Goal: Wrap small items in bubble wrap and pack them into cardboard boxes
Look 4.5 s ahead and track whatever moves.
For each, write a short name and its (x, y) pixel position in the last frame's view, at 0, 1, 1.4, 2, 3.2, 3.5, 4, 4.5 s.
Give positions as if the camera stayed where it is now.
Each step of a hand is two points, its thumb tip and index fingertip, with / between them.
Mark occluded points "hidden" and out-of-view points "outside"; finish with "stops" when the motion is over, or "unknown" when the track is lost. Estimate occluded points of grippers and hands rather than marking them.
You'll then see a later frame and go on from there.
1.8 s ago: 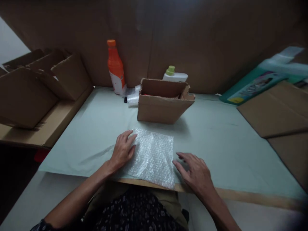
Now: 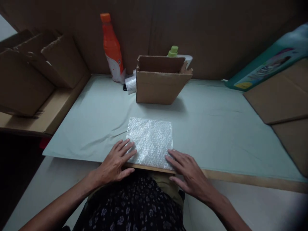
clear bubble wrap sheet: (150, 142) (154, 143) (154, 140) (155, 142) (161, 138) (153, 144) (152, 154) (150, 148)
left hand: (132, 166)/(137, 150) (137, 144)/(136, 147) (135, 135)/(134, 136) (134, 133)/(134, 133) (150, 133)/(155, 119) (149, 171)/(156, 153) (150, 178)/(155, 167) (147, 163)/(149, 154)
right hand: (173, 172)/(166, 157) (174, 151)/(172, 144) (171, 138)/(173, 132) (170, 139)/(170, 135) (172, 137)/(171, 129) (169, 152)/(169, 140) (161, 170)/(159, 158) (159, 163)/(159, 148)

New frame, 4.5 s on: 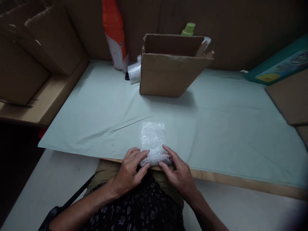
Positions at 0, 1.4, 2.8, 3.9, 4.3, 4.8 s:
clear bubble wrap sheet: (153, 145) (154, 145) (175, 57) (174, 65) (166, 93) (167, 95)
open cardboard box with red packets: (172, 67) (172, 67) (175, 69) (177, 70) (167, 94) (170, 99)
left hand: (148, 162)/(151, 152) (145, 141)/(144, 132) (154, 75)/(160, 74) (157, 72)/(148, 53) (143, 102)/(136, 94) (145, 110)/(130, 90)
right hand: (162, 162)/(163, 146) (156, 145)/(159, 140) (184, 55)/(183, 55) (189, 79)/(193, 72) (178, 101)/(179, 99) (185, 110)/(187, 105)

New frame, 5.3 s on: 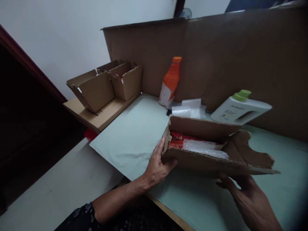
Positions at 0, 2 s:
open cardboard box with red packets: (209, 154) (112, 94)
left hand: (176, 161)/(164, 137) (152, 140)/(151, 132)

